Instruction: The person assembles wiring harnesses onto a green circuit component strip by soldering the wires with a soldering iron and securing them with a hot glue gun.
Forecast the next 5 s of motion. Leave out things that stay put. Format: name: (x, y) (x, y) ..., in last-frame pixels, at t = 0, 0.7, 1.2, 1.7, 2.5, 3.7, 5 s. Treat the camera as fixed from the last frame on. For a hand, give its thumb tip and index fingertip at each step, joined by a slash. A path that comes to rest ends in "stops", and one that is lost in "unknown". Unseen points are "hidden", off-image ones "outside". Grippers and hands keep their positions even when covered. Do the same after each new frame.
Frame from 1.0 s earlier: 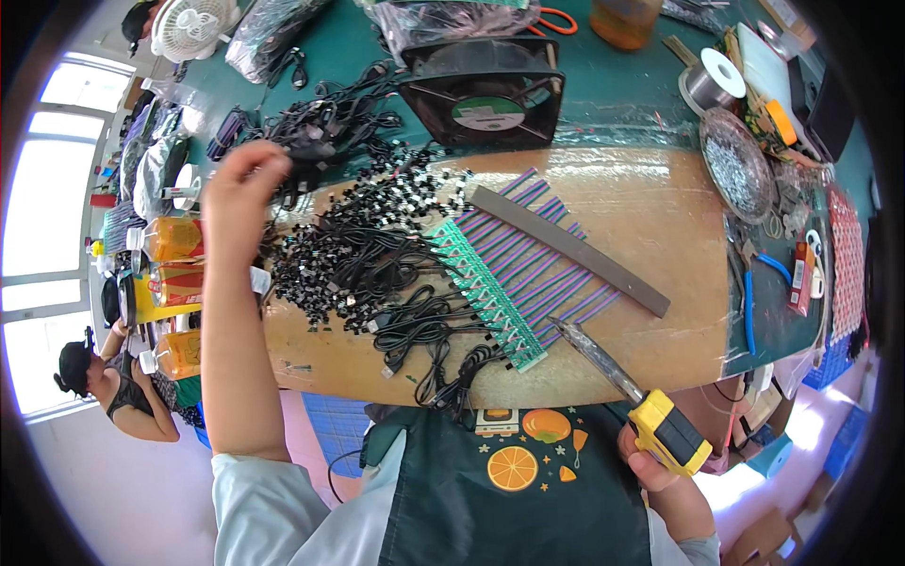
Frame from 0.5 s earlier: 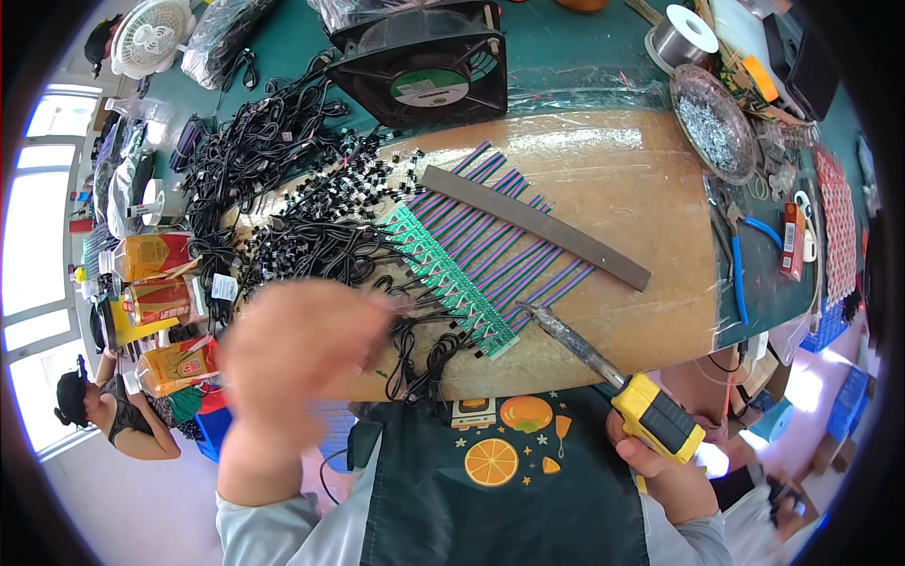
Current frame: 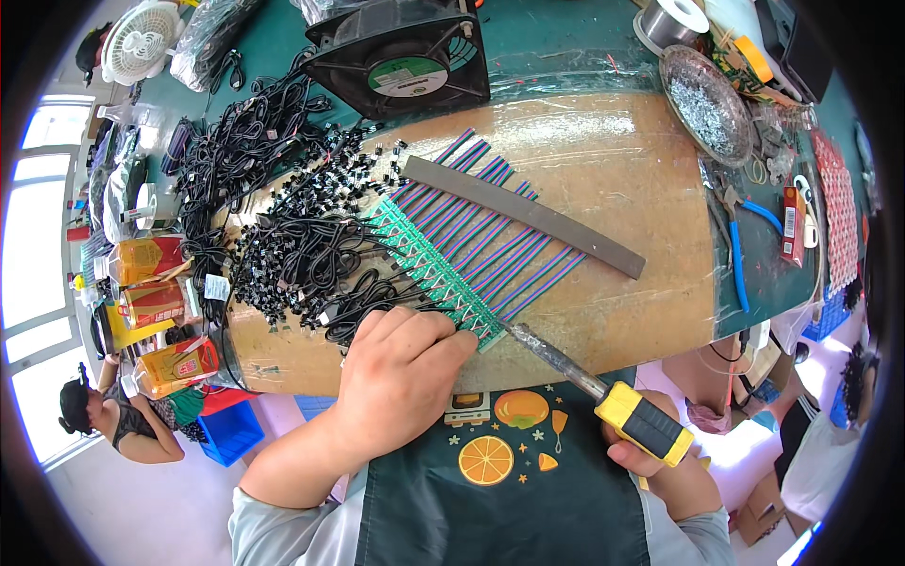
yellow and black soldering gun: (626, 409) (625, 408) (621, 409) (633, 415) (625, 422) (633, 417) (783, 210)
right hand: (600, 454)/(601, 413) (599, 455)/(605, 411) (596, 453)/(606, 415) (603, 461)/(604, 421) (597, 461)/(606, 421) (606, 462)/(610, 433) (790, 235)/(751, 208)

